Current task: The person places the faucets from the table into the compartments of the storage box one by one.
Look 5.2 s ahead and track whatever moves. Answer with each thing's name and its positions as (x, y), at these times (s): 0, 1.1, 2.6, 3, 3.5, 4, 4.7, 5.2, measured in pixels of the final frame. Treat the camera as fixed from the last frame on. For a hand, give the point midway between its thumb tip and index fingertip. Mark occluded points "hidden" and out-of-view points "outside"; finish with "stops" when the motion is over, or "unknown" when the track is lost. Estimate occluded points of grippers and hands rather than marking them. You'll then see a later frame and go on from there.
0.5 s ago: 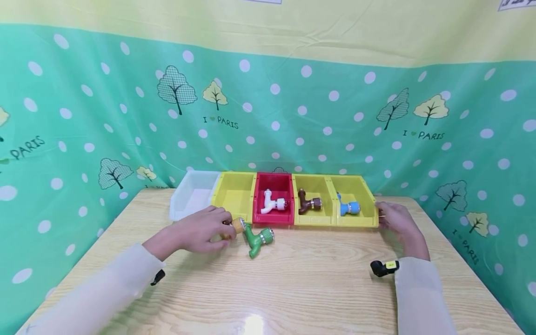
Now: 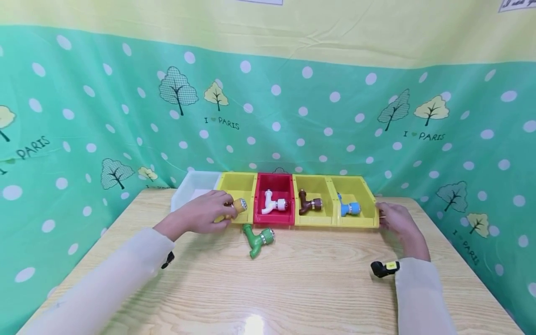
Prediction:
orange-tan plastic faucet: (233, 208) (239, 197) stops
left hand: (227, 222) (236, 208) (234, 205) (233, 208) (240, 228) (258, 253) (258, 254) (256, 257)

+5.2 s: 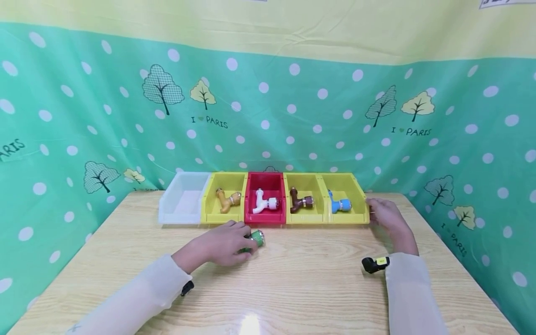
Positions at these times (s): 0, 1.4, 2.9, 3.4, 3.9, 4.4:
green plastic faucet: (252, 241) (201, 199) (191, 195) stops
left hand: (247, 258) (195, 215) (185, 208) (188, 208) stops

